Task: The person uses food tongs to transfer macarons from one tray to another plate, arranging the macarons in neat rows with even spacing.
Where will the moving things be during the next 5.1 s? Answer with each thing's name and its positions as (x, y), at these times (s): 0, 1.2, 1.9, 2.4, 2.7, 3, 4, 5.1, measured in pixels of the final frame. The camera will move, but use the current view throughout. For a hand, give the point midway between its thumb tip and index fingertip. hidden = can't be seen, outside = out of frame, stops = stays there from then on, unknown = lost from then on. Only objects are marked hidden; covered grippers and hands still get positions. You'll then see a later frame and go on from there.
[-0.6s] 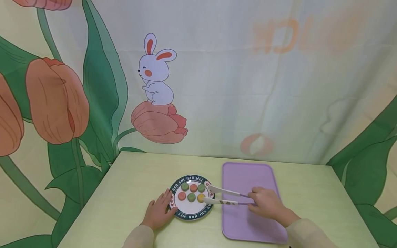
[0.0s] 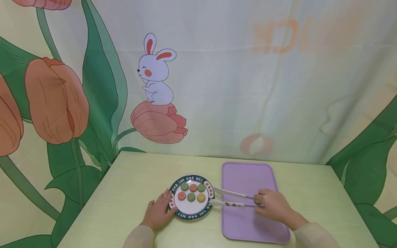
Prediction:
white and purple food tongs: (238, 199) (251, 201) (261, 202) (264, 203) (267, 202) (269, 202) (275, 203) (278, 206)
right hand: (246, 196) (256, 196) (265, 199) (269, 200) (271, 200) (274, 200) (278, 202) (282, 205)

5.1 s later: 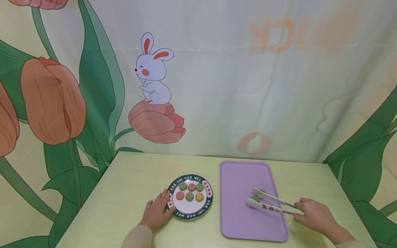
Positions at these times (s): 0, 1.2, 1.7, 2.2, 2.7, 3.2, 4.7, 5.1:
white and purple food tongs: (275, 205) (277, 203) (277, 200) (273, 197) (267, 197) (262, 197) (243, 197) (240, 197)
green macaron: (256, 198) (256, 196) (255, 192) (252, 191) (246, 190) (240, 190) (222, 193) (219, 194)
right hand: (280, 204) (281, 203) (280, 198) (277, 197) (271, 195) (266, 194) (249, 193) (247, 193)

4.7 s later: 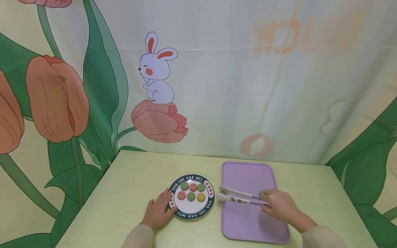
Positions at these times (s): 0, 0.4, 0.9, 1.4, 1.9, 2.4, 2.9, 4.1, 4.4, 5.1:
white and purple food tongs: (245, 198) (241, 198) (236, 200) (230, 202) (226, 203) (224, 204) (222, 206) (226, 205) (230, 204) (238, 204)
green macaron: (223, 194) (220, 194) (214, 197) (209, 199) (205, 201) (202, 204) (200, 206) stops
right hand: (251, 194) (249, 194) (244, 196) (239, 196) (236, 197) (233, 198) (231, 199) (236, 198) (240, 198) (246, 198)

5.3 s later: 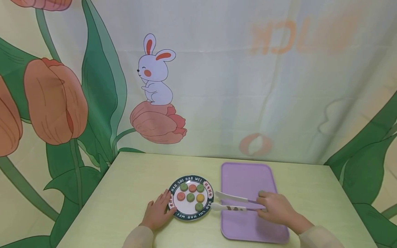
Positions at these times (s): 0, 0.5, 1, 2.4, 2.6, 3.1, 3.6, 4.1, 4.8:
white and purple food tongs: (241, 204) (244, 205) (250, 204) (264, 203) (266, 203) (273, 203) (277, 203) (280, 202) (282, 201)
right hand: (248, 198) (251, 199) (256, 200) (269, 201) (271, 202) (277, 203) (280, 203) (283, 203) (285, 202)

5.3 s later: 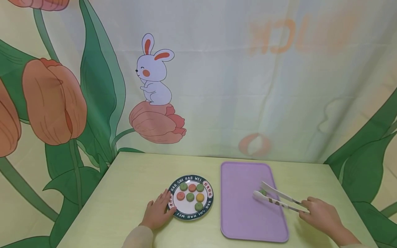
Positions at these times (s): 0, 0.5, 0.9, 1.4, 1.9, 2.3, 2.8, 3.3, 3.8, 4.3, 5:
white and purple food tongs: (283, 200) (283, 202) (283, 202) (283, 201) (284, 200) (283, 199) (279, 196) (274, 195) (269, 194) (263, 194) (252, 193)
green macaron: (262, 193) (262, 193) (262, 193) (264, 191) (264, 190) (264, 189) (260, 185) (254, 185) (249, 185) (242, 185) (230, 186)
right hand: (286, 201) (285, 203) (286, 204) (286, 204) (286, 204) (286, 202) (283, 198) (277, 196) (273, 195) (267, 194) (258, 192)

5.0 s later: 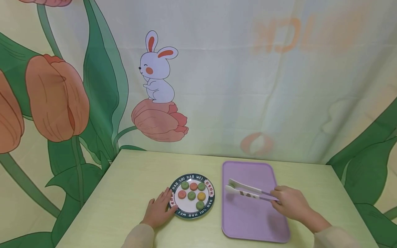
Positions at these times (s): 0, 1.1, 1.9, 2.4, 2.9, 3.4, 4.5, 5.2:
white and purple food tongs: (254, 193) (238, 194) (228, 198) (222, 200) (217, 201) (215, 202) (212, 204) (212, 204)
green macaron: (232, 185) (215, 189) (206, 194) (200, 197) (196, 199) (193, 201) (191, 203) (190, 203)
right hand: (260, 192) (245, 190) (236, 193) (232, 195) (228, 195) (224, 196) (222, 197) (221, 198)

